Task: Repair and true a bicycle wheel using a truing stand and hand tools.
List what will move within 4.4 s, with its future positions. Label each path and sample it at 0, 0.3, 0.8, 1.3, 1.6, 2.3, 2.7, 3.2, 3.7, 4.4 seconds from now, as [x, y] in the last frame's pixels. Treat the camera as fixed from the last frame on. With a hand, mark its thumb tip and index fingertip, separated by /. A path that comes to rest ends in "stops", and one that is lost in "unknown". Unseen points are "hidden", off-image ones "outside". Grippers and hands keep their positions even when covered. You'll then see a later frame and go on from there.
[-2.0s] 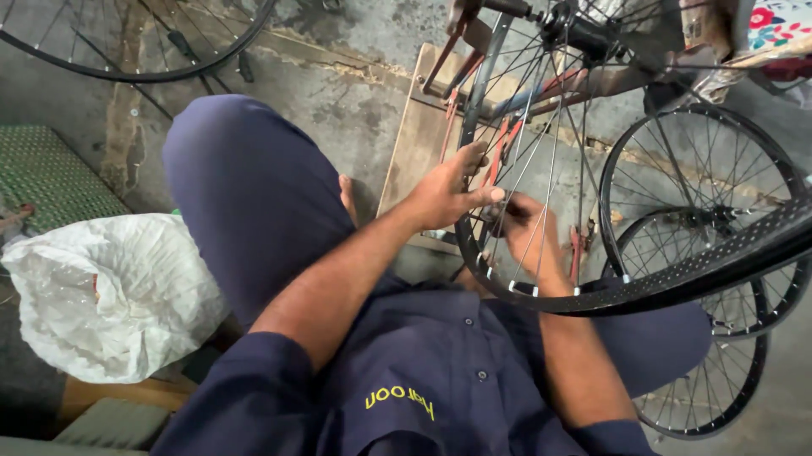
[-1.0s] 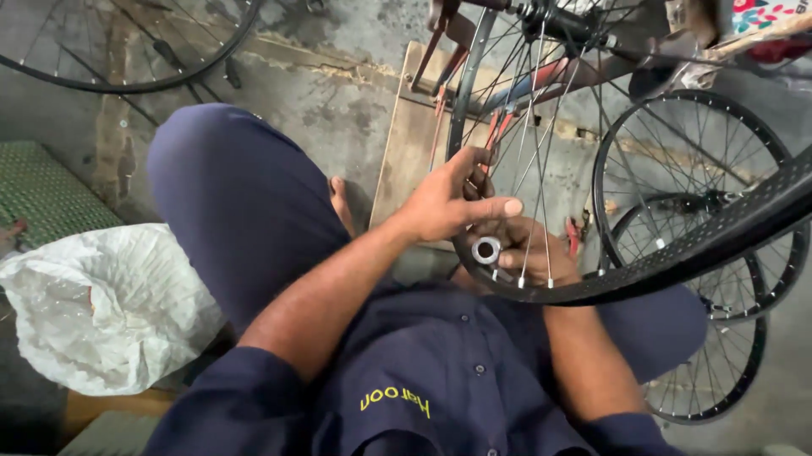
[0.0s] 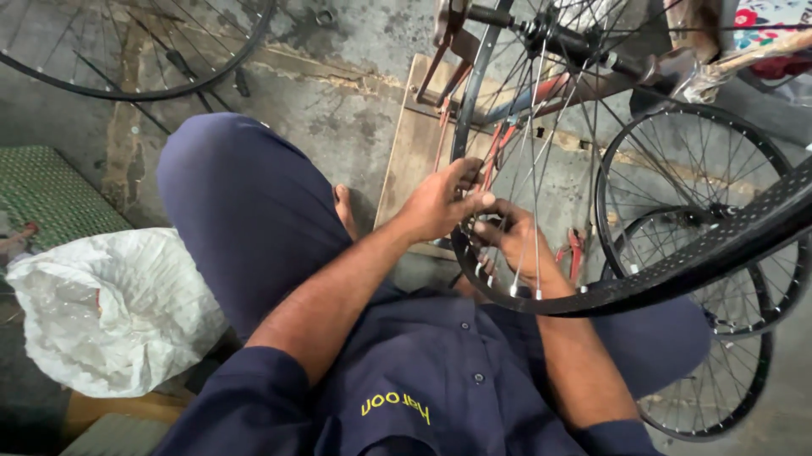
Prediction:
black spoked bicycle wheel: [568, 43] [568, 41] [605, 43] [543, 43] [541, 40] [562, 42] [553, 38] [560, 29] [571, 17] [563, 47]
round metal spoke wrench: [480, 225] [473, 219] [506, 197] [517, 202] [516, 201] [513, 202] [480, 210] [479, 226] [480, 226] [482, 243]
left hand: [489, 199]/[479, 163] [489, 199]/[482, 162] [588, 317]/[584, 260] [442, 284]/[455, 254] [444, 280]/[455, 252] [467, 298]/[477, 275] [459, 191]/[457, 192] [486, 203]/[488, 193] [488, 238]/[478, 213] [498, 262]/[486, 239]
right hand: [475, 227]/[472, 212] [466, 229]/[469, 220] [507, 198]/[505, 183] [516, 203]/[520, 182] [515, 202]/[519, 180] [513, 202]/[514, 184] [488, 217]/[481, 197] [476, 223]/[478, 202] [486, 253]/[488, 234] [478, 281]/[490, 289]

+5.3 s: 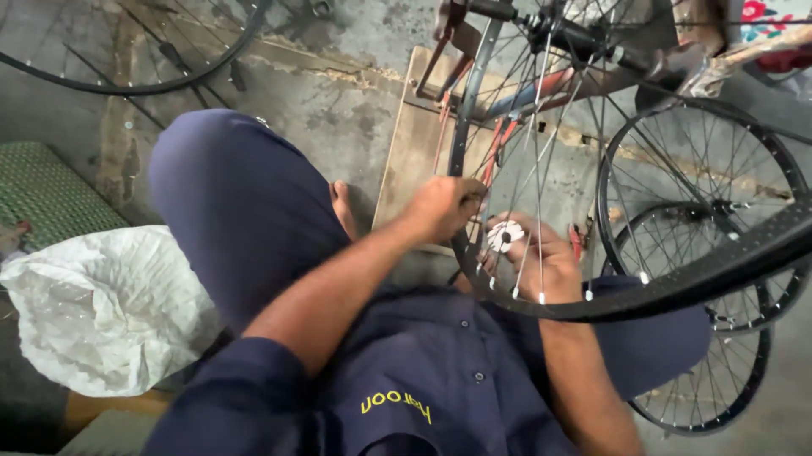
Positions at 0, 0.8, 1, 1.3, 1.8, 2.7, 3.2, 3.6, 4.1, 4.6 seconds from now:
black spoked bicycle wheel: [571, 38] [575, 32] [565, 49] [574, 37] [572, 33] [575, 45] [579, 32] [589, 26] [560, 52] [576, 45]
round metal spoke wrench: [505, 236] [489, 223] [481, 236] [482, 233] [478, 235] [493, 245] [483, 234] [489, 236] [494, 267] [496, 227]
left hand: [478, 200]/[478, 189] [486, 226]/[481, 211] [485, 247]/[480, 228] [500, 255]/[490, 227] [500, 265]/[499, 232] [494, 251]/[497, 228] [480, 251]/[486, 223] [511, 256]/[496, 231] [494, 281]/[506, 261] [502, 206]/[486, 150]
right hand: [505, 248]/[501, 221] [478, 262]/[491, 252] [479, 285]/[487, 279] [484, 279]/[491, 276] [475, 276]/[490, 281] [494, 289]/[514, 286] [508, 289]/[529, 284] [493, 283]/[497, 277] [501, 301]/[506, 284] [486, 234]/[484, 210]

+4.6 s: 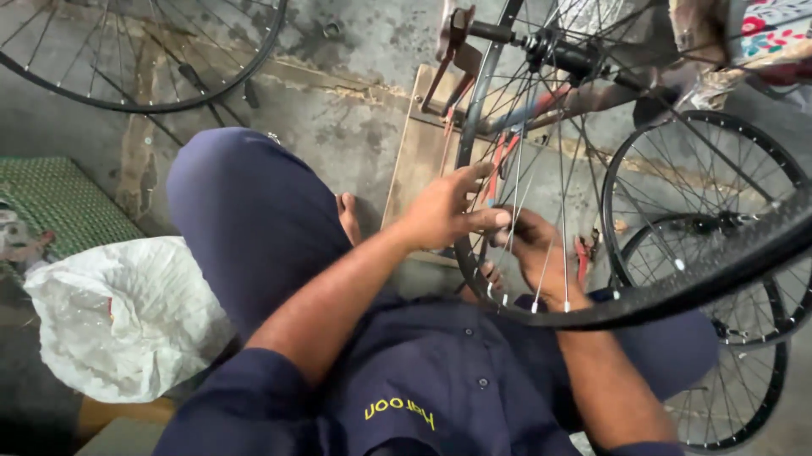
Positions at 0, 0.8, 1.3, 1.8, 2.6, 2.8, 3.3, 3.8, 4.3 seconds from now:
round metal spoke wrench: [500, 236] [481, 243] [472, 263] [473, 250] [473, 229] [468, 235] [468, 251] [464, 226] [510, 188]
left hand: [502, 214]/[485, 161] [508, 224]/[497, 162] [519, 228]/[506, 171] [515, 217]/[503, 155] [499, 211]/[493, 147] [504, 212]/[498, 146] [515, 211]/[506, 147] [497, 203]/[487, 151] [500, 319]/[504, 289]
right hand: [490, 243]/[488, 219] [475, 252]/[468, 239] [490, 273]/[478, 255] [469, 208]/[464, 191] [472, 230]/[469, 221] [471, 250]/[463, 240] [479, 260]/[462, 237] [458, 235]/[458, 212] [514, 187]/[516, 179]

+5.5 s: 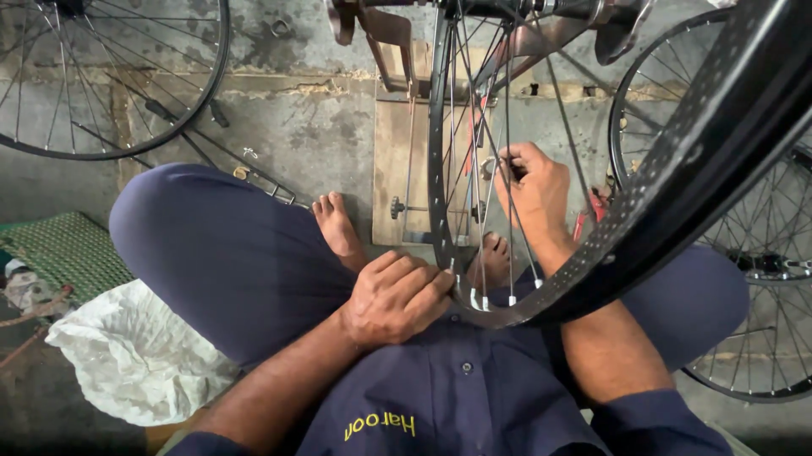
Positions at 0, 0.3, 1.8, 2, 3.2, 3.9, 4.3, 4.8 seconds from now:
black spoked bicycle wheel: [488, 6] [498, 10] [516, 4] [493, 1] outside outside outside outside
round metal spoke wrench: [491, 167] [465, 200] [480, 222] [483, 254] [467, 216] [488, 203] [469, 201] [477, 202]
left hand: [445, 298]/[449, 273] [431, 199]/[432, 185] [495, 240]/[476, 211] [480, 259]/[505, 239] [473, 168]/[461, 133] [466, 167]/[461, 169] [461, 184]/[463, 173] [475, 217]/[463, 190]
right hand: [499, 163]/[505, 153] [474, 201]/[467, 184] [484, 281]/[491, 275] [495, 291]/[500, 284] [474, 225]/[459, 203] [479, 225]/[492, 208] [479, 206]/[476, 190] [476, 254]/[480, 236]

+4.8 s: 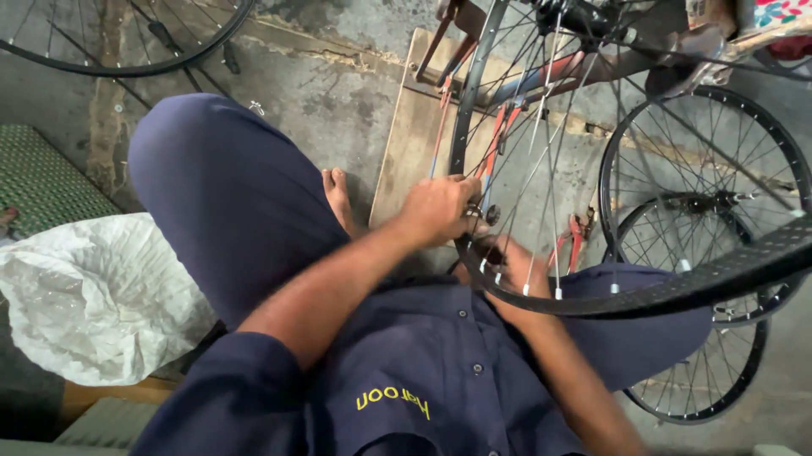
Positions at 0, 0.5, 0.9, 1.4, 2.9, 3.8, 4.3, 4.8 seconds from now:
black spoked bicycle wheel: [581, 18] [578, 35] [580, 22] [563, 25] [570, 33] [555, 31] [578, 33] [582, 38]
round metal spoke wrench: [483, 213] [499, 268] [482, 232] [475, 210] [463, 237] [479, 217] [486, 216] [467, 220]
left hand: [479, 227]/[472, 199] [489, 276]/[515, 268] [476, 252]/[477, 218] [475, 205]/[464, 189] [507, 208]/[492, 165] [496, 201]/[482, 157] [484, 146]/[483, 103] [486, 147]/[486, 100]
right hand: [475, 263]/[482, 246] [499, 311]/[513, 295] [493, 240]/[485, 217] [479, 219]/[477, 204] [451, 250]/[454, 218] [488, 214]/[485, 201] [491, 224]/[488, 204] [466, 228]/[464, 209]

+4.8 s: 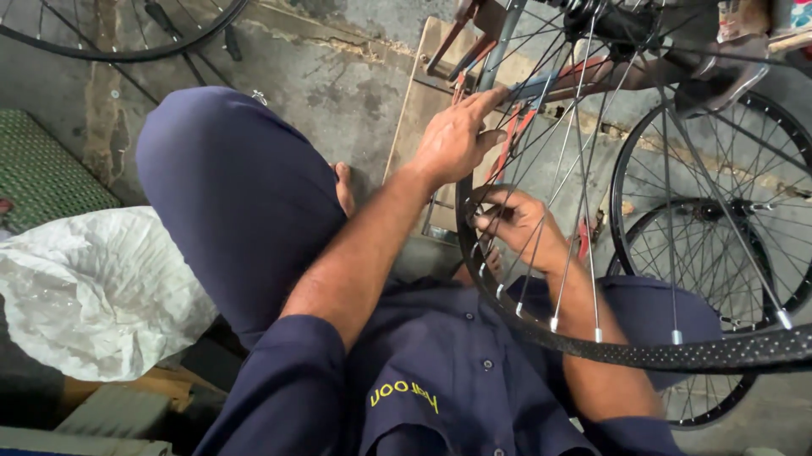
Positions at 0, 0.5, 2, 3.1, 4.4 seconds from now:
black spoked bicycle wheel: [612, 25] [602, 22] [661, 22] [599, 16] [579, 31]
round metal spoke wrench: [478, 213] [472, 216] [508, 189] [525, 183] [524, 186]
left hand: [501, 139]/[504, 89] [498, 143]/[501, 93] [586, 346]/[585, 310] [460, 277]/[477, 254] [440, 203]/[437, 198]
right hand: [477, 222]/[475, 201] [451, 221]/[480, 213] [514, 184]/[518, 179] [534, 179]/[540, 172] [530, 180]/[538, 173]

